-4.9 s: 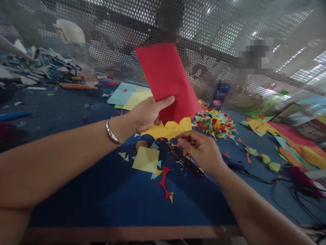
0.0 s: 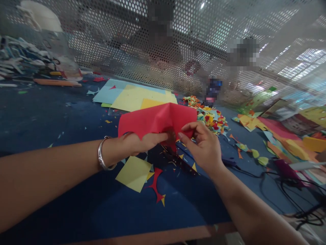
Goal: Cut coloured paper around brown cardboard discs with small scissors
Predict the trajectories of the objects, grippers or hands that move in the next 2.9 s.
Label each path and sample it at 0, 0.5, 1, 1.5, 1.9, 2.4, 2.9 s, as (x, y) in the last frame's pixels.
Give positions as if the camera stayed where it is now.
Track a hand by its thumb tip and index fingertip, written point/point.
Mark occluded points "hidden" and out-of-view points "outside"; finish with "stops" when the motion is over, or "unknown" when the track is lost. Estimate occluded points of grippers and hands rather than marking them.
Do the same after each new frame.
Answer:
red paper sheet: (158, 120) (149, 112) (139, 104) (146, 113) (141, 110) (138, 103) (147, 107)
brown cardboard disc: (170, 137) (165, 125) (161, 114) (167, 126) (165, 124) (167, 124) (169, 120)
small dark scissors: (181, 163) (176, 156) (180, 144) (177, 142) (174, 138) (180, 138) (188, 136)
right hand: (181, 134)/(184, 131) (177, 158)/(180, 160) (181, 140)/(186, 144) (177, 136)/(183, 142) (175, 135)/(181, 140) (186, 128)/(180, 138) (188, 127)/(187, 139)

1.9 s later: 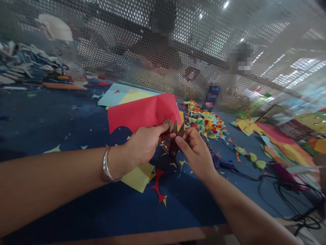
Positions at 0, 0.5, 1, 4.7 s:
red paper sheet: (145, 113) (143, 107) (151, 111) (173, 113)
brown cardboard disc: (168, 127) (170, 126) (171, 123) (175, 136)
small dark scissors: (176, 140) (181, 140) (189, 138) (194, 135)
left hand: (172, 123)/(173, 124) (174, 122)/(176, 125) (171, 120)/(175, 121) (180, 142)/(169, 140)
right hand: (177, 137)/(182, 142) (187, 131)/(181, 140) (189, 130)/(188, 141) (179, 139)/(182, 140)

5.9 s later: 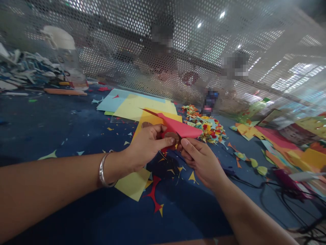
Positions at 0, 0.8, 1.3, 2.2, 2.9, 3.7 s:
right hand: (181, 139)/(179, 151) (182, 139)/(181, 153) (182, 139)/(182, 154) (185, 138)/(183, 154) (185, 140)/(187, 156) (184, 142)/(190, 157)

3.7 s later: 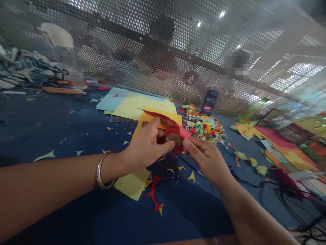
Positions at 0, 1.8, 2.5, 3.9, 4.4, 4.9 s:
red paper sheet: (172, 127) hidden (162, 123) (161, 128) stops
right hand: (183, 141)/(190, 156) (175, 146)/(178, 150) (188, 137)/(182, 150) (185, 139)/(187, 157) (185, 140)/(189, 157) (185, 141)/(190, 157)

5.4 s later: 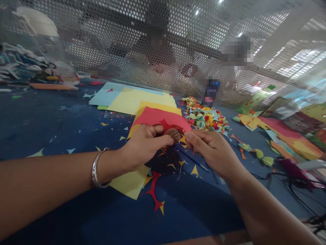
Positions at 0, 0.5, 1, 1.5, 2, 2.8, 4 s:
red paper sheet: (162, 120) (163, 121) (167, 145) stops
brown cardboard disc: (172, 135) (173, 135) (176, 160) (167, 154) (165, 150) stops
small dark scissors: (185, 137) (186, 131) (187, 138) (188, 142) (183, 144) (181, 147) (179, 147)
left hand: (179, 140)/(179, 139) (179, 142)/(182, 139) (181, 166)/(181, 173) (178, 156)/(173, 154) (174, 151)/(172, 149) (172, 149)/(173, 146) (171, 151)/(170, 152)
right hand: (185, 133)/(193, 151) (187, 128)/(190, 147) (181, 144)/(187, 156) (171, 154)/(180, 154) (186, 137)/(181, 154) (180, 143)/(182, 159) (177, 145)/(183, 160)

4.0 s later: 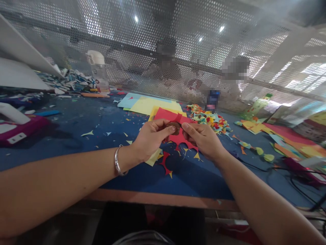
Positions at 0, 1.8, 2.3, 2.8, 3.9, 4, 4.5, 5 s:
left hand: (178, 129)/(177, 131) (172, 128)/(172, 130) (172, 128)/(172, 129) (172, 128)/(172, 129) (176, 124)/(175, 125) (174, 123)/(173, 124) (179, 126)/(177, 127) (181, 129)/(178, 133)

